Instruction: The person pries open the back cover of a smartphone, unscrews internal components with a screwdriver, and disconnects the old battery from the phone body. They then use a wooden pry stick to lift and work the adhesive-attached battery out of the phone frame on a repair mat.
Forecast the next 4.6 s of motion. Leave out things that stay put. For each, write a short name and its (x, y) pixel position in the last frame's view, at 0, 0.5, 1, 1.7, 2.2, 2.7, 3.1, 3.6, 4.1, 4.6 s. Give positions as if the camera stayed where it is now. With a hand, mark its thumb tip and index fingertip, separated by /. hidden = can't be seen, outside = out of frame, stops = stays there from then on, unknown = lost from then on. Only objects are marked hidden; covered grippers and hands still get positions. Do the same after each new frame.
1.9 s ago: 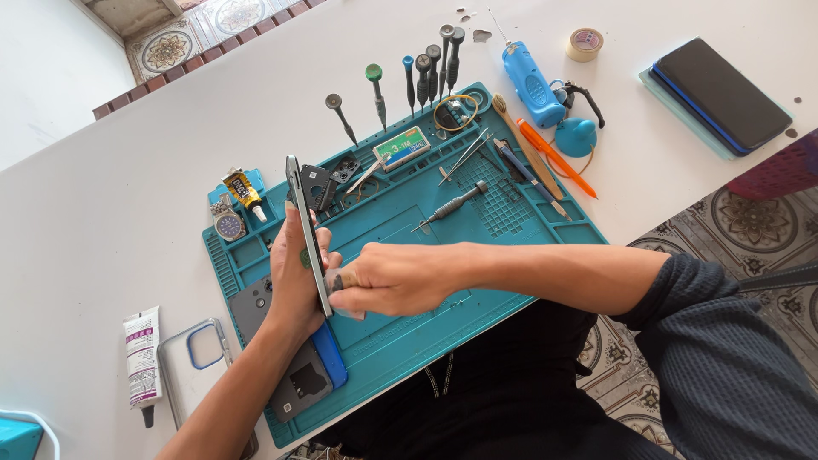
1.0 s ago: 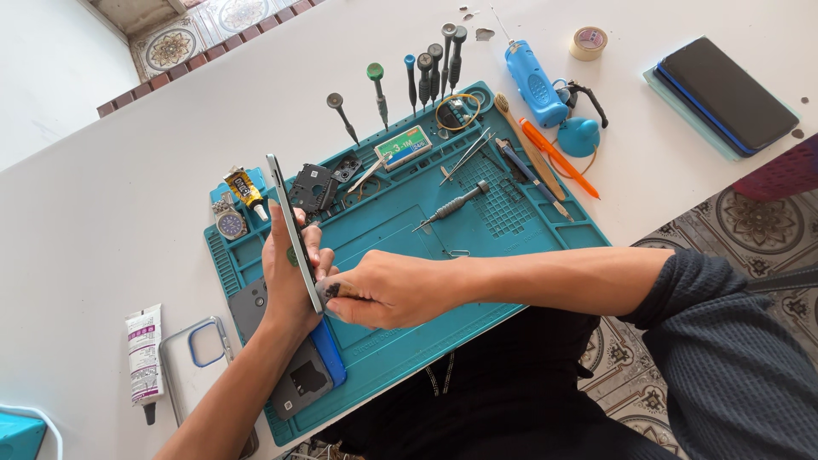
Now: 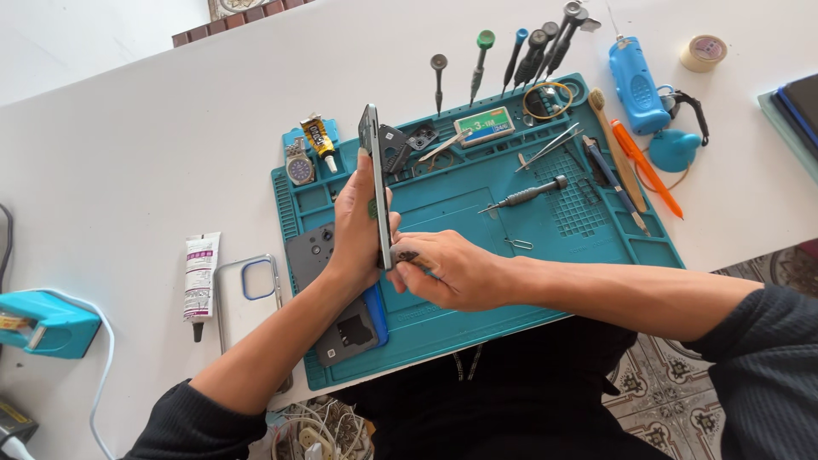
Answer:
smartphone body with exposed battery: (377, 187) (366, 172) (388, 178) (404, 212) (403, 215) (402, 217) (398, 215) (403, 217) (398, 214) (393, 218)
silver-blue phone midframe: (377, 187) (366, 172) (386, 175) (404, 210) (404, 212) (402, 214) (398, 213) (403, 214) (398, 211) (394, 215)
thin translucent plastic pry card: (405, 256) (404, 246) (435, 172) (442, 160) (444, 162) (440, 170) (434, 180) (435, 176) (436, 172) (435, 157)
left hand: (363, 159)/(379, 191) (350, 148)/(369, 172) (368, 164)/(375, 164) (405, 183)/(416, 172) (402, 181)/(421, 176) (400, 180)/(417, 179) (392, 181)/(413, 177) (400, 183)/(418, 175) (396, 182)/(408, 181) (393, 188)/(403, 181)
right hand: (402, 274)/(397, 273) (412, 266)/(412, 273) (431, 183)/(441, 207) (434, 169)/(439, 202) (437, 173)/(430, 195) (437, 190)/(454, 213) (429, 192)/(450, 224) (426, 192)/(442, 220) (427, 188)/(445, 211) (425, 168)/(440, 198)

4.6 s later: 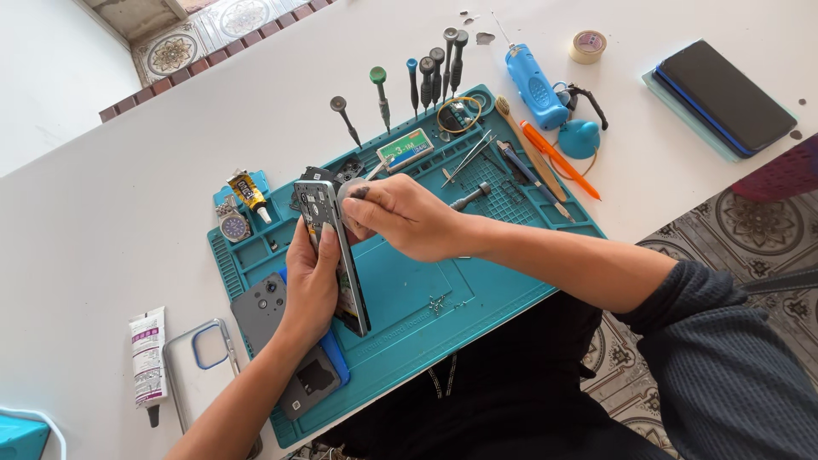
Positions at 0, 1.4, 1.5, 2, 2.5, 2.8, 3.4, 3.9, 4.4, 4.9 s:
smartphone body with exposed battery: (336, 256) (345, 234) (344, 233) (350, 240) (336, 223) (346, 212) (346, 218) (339, 228) stops
silver-blue phone midframe: (336, 253) (344, 231) (343, 230) (349, 238) (336, 223) (349, 212) hidden hidden hidden hidden
thin translucent plastic pry card: (355, 193) (361, 149) (359, 147) (355, 149) (350, 152) (354, 159) (354, 156) (335, 156) (336, 166) (331, 169)
left hand: (329, 228)/(339, 218) (357, 227)/(350, 212) (357, 223)/(350, 209) (293, 215)/(367, 205) (314, 254)/(323, 182) (383, 258)/(321, 174) (392, 263)/(320, 179) (345, 222)/(320, 214) (346, 215)/(326, 208) (349, 214)/(324, 212)
right hand: (347, 206)/(370, 230) (353, 164)/(349, 161) (351, 162)/(345, 159) (350, 154)/(347, 162) (353, 161)/(344, 153) (355, 186)/(346, 157) (352, 190)/(356, 171) (359, 171)/(331, 130) (341, 182)/(347, 166) (343, 181)/(346, 173)

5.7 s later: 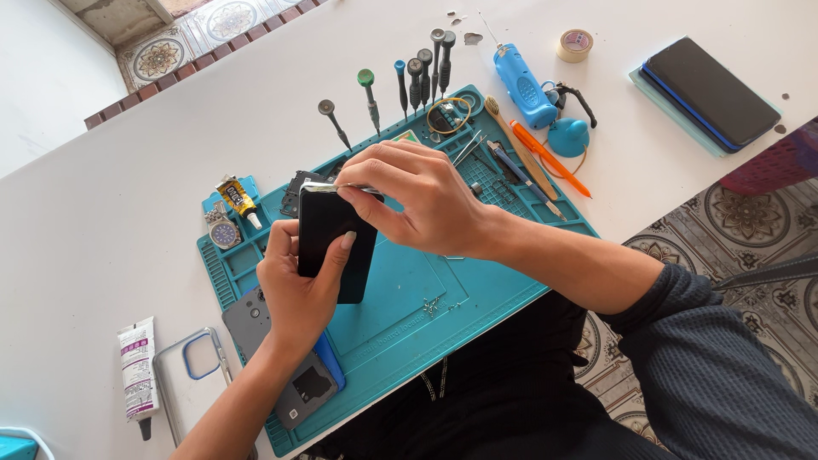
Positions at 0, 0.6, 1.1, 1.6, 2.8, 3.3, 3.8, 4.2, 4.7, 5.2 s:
smartphone body with exposed battery: (337, 244) (336, 241) (335, 240) (328, 242) (326, 246) (328, 246) (315, 256) (270, 262) (285, 242) (313, 223)
silver-blue phone midframe: hidden hidden hidden hidden hidden hidden (315, 256) (267, 261) (282, 242) (310, 224)
thin translucent plastic pry card: (332, 188) (335, 182) (350, 176) (370, 181) (360, 189) (367, 193) (344, 210) hidden hidden hidden
left hand: (349, 236)/(323, 235) (343, 232)/(321, 232) (338, 228)/(323, 226) (329, 224)/(315, 231) (363, 243)/(320, 225) (366, 241)/(315, 224) (325, 244)/(308, 211) (203, 248)/(269, 209) (229, 255)/(265, 186) (213, 217)/(277, 179)
right hand: (345, 198)/(344, 188) (351, 195)/(361, 188) (369, 186)/(373, 177) (395, 184)/(388, 172) (346, 206)/(332, 177) (356, 208)/(337, 183) (334, 219)/(319, 203) (325, 246)/(337, 230) (347, 288)/(337, 219) (368, 248)/(357, 182)

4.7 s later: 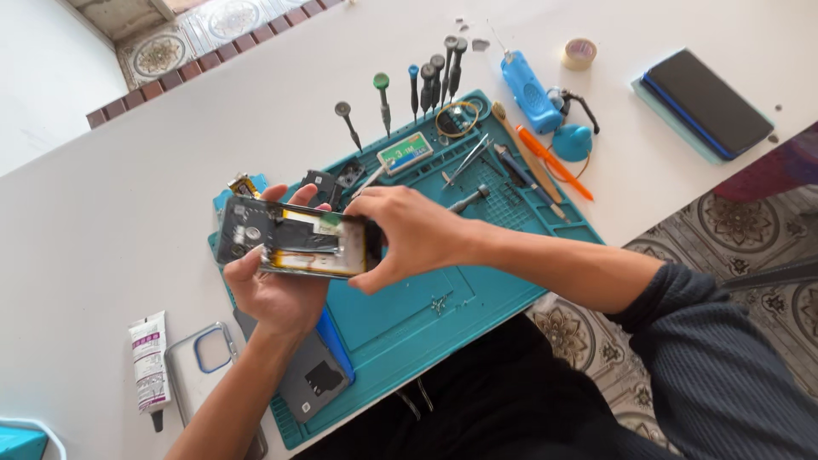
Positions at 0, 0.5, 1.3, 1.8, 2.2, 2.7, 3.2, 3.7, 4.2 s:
smartphone body with exposed battery: (299, 239) (325, 221) (328, 226) (358, 256) (364, 256) (357, 242) (356, 236) (333, 226) (329, 225)
silver-blue phone midframe: (297, 239) (323, 221) (326, 225) (356, 253) (361, 254) (355, 241) (354, 235) (330, 224) (326, 222)
left hand: (247, 250)/(280, 184) (230, 213)/(290, 177) (214, 226)/(295, 189) (251, 222)/(338, 211) (273, 224)/(346, 218) (262, 221)/(340, 203) (275, 218)/(345, 206) (226, 228)/(317, 195) (242, 223)/(315, 197)
right hand: (359, 284)/(349, 218) (378, 246)/(368, 182) (382, 189)/(382, 185) (340, 268)/(343, 209) (340, 286)/(346, 211) (338, 275)/(330, 199) (349, 273)/(332, 189) (363, 224)/(349, 198) (366, 244)/(352, 230)

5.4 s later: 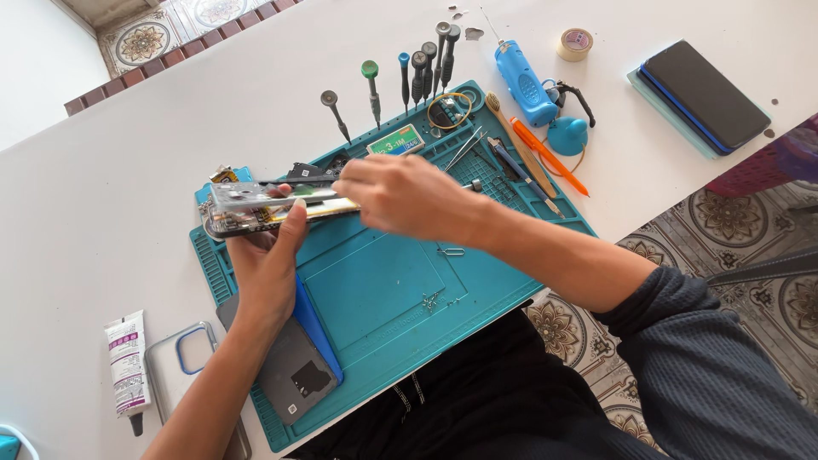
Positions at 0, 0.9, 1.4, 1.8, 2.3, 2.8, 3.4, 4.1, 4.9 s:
smartphone body with exposed battery: (288, 216) (303, 210) (303, 211) (308, 215) (317, 212) (308, 217) (305, 210) (309, 217) (311, 228)
silver-blue phone midframe: (288, 199) (292, 182) (294, 183) (301, 196) (313, 208) (306, 213) (303, 209) (307, 214) (308, 226)
left hand: (298, 212)/(277, 192) (315, 225)/(275, 180) (323, 229)/(286, 181) (332, 237)/(296, 184) (328, 243)/(249, 169) (295, 233)/(261, 169) (179, 231)/(282, 176) (194, 221)/(294, 178) (246, 209)/(295, 184)
right hand: (360, 204)/(339, 185) (368, 178)/(357, 166) (371, 176)/(363, 169) (371, 212)/(354, 204) (369, 236)/(352, 227) (362, 244)/(357, 185) (344, 261)/(343, 178) (341, 258)/(332, 167) (345, 256)/(334, 217)

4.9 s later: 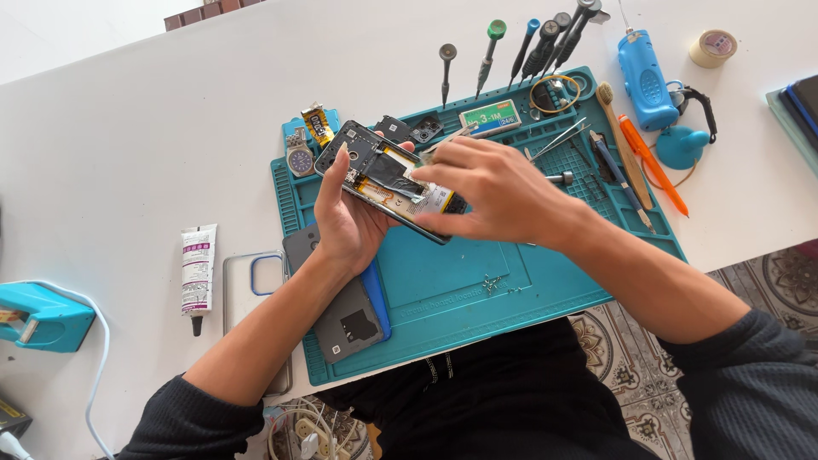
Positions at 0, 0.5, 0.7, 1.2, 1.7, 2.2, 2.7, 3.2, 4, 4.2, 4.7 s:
smartphone body with exposed battery: (390, 183) (388, 185) (389, 185) (396, 189) (395, 184) (396, 181) (389, 191) (390, 201) (416, 213) (418, 214) (415, 207)
silver-blue phone midframe: (387, 180) (386, 182) (387, 183) (393, 187) (393, 181) (395, 177) (345, 245) (340, 240) (371, 243) stops
left hand: (337, 148)/(383, 135) (350, 153)/(377, 133) (355, 152)/(383, 135) (362, 157)/(393, 142) (311, 149)/(378, 131) (294, 152)/(395, 140) (279, 156)/(376, 138) (276, 154)/(390, 147) (307, 145)/(412, 151) (310, 145)/(416, 155) (305, 145)/(433, 147)
right hand: (421, 217)/(420, 175) (426, 192)/(427, 178) (431, 182)/(428, 168) (420, 185)/(419, 169) (443, 183)/(456, 173) (456, 167)/(462, 164) (413, 274)/(389, 273) (423, 197)/(418, 184) (393, 172)/(383, 171) (393, 171)/(381, 170) (484, 149)/(479, 136)

